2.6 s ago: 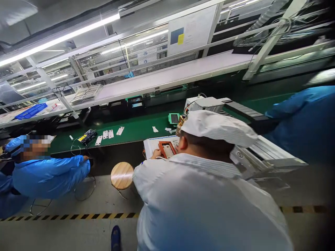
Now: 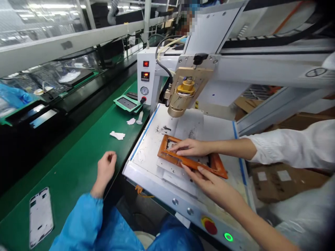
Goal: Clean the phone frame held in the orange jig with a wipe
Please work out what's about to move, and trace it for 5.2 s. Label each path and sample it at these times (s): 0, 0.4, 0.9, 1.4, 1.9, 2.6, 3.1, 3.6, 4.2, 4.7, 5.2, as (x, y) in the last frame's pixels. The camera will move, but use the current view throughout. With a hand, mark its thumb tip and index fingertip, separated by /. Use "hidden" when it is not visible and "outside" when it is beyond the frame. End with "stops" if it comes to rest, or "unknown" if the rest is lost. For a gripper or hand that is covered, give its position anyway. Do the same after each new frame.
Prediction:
white wipe: (117, 135) (119, 136) (116, 134) (123, 139) (178, 131) (173, 138) (171, 122) (176, 138) (176, 145) (187, 145) (175, 139)
orange jig cover frame: (192, 157) (192, 157) (192, 157) (187, 141) (190, 135) (190, 137) (203, 149) (207, 147) (207, 147) (206, 146) (210, 142)
left hand: (115, 154)/(116, 153) (120, 137)/(119, 137) (115, 135)/(115, 133) (123, 137)/(124, 137) (175, 131)/(177, 130) (172, 133)/(173, 136) (172, 121)/(171, 124) (176, 136)/(175, 141) (174, 140)/(176, 147) (184, 142)/(188, 147) (176, 136)/(175, 142)
right hand: (197, 174)/(187, 164) (175, 232)/(169, 225) (185, 175)/(183, 166) (198, 141)/(195, 141) (201, 126)/(198, 125) (199, 135)/(196, 135) (206, 160)/(191, 155) (211, 154)/(196, 151) (206, 150)/(196, 150) (207, 149)/(196, 148) (219, 148)/(207, 148)

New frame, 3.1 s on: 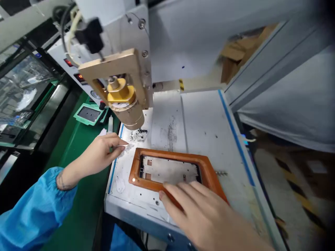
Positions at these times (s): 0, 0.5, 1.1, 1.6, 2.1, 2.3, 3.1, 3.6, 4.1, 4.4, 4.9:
white wipe: (126, 147) (140, 166) (140, 178) (154, 177) (137, 172) (142, 178) (163, 174) (155, 181) (167, 186) (219, 195) (186, 189)
orange jig cover frame: (175, 177) (178, 174) (179, 173) (178, 172) (180, 168) (180, 169) (180, 170) (177, 175) (176, 179) stops
left hand: (125, 147)/(128, 148) (139, 162)/(141, 168) (138, 170)/(143, 179) (151, 169)/(158, 175) (139, 164)/(139, 172) (141, 168)/(144, 179) (162, 164)/(168, 169) (158, 171)/(162, 174) (171, 173)/(172, 180) (219, 180)/(215, 186) (191, 173)/(186, 182)
right hand: (179, 204)/(162, 192) (184, 192)/(165, 187) (176, 186)/(164, 185) (177, 183)/(165, 181) (191, 184)/(177, 182) (188, 186)/(176, 181) (193, 190)/(183, 188) (199, 197)/(197, 186) (198, 196)/(223, 183) (200, 194)/(223, 181) (199, 196)/(218, 186)

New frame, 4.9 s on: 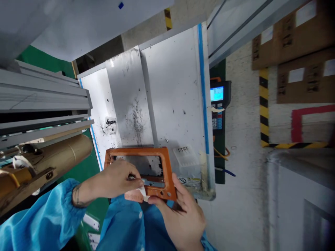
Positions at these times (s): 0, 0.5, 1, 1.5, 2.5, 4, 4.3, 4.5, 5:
white wipe: (143, 190) (143, 188) (137, 197) (147, 194) hidden hidden (143, 177) (147, 178) (147, 176)
left hand: (144, 180)/(142, 186) (142, 180)/(140, 184) (158, 186)/(160, 187) (154, 185)/(155, 187) (155, 184)/(159, 187) (156, 184)/(158, 187) (159, 185)/(160, 183) (161, 185)/(161, 188) (155, 179)/(156, 182)

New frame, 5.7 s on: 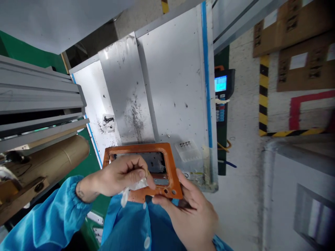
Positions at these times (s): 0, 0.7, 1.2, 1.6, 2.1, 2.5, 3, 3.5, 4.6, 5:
white wipe: (135, 187) (152, 175) (154, 176) (157, 175) (151, 173) (157, 175) (145, 177) hidden hidden (141, 177)
left hand: (147, 171)/(145, 177) (159, 190)/(154, 184) (161, 189)/(156, 185) (161, 189)/(154, 183) (158, 185)/(157, 185) (161, 189)/(155, 181) (158, 182)/(157, 183) (160, 186)/(162, 187) (155, 185)/(161, 187) (155, 182)/(157, 181)

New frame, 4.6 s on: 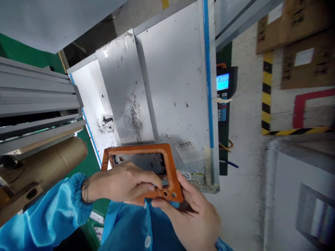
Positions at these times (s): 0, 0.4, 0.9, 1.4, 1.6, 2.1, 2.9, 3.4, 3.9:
white wipe: hidden (140, 179) (146, 179) (141, 183) (141, 183) (147, 171) stops
left hand: (154, 188)/(160, 189) (154, 184)/(157, 183) (155, 186)/(159, 187) (154, 186)/(157, 189) stops

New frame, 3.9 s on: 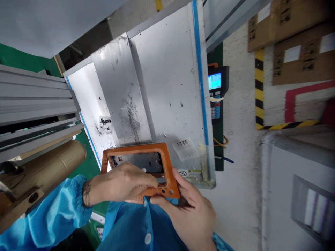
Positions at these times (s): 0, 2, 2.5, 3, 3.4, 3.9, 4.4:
white wipe: (144, 170) (142, 175) (140, 185) (133, 183) (132, 181) (131, 180) (144, 174)
left hand: (151, 190)/(155, 190) (150, 181)/(150, 185) (147, 177)/(146, 179) (145, 178)/(145, 181) (136, 174)/(138, 182) (144, 178)/(146, 181) (148, 188)/(145, 186)

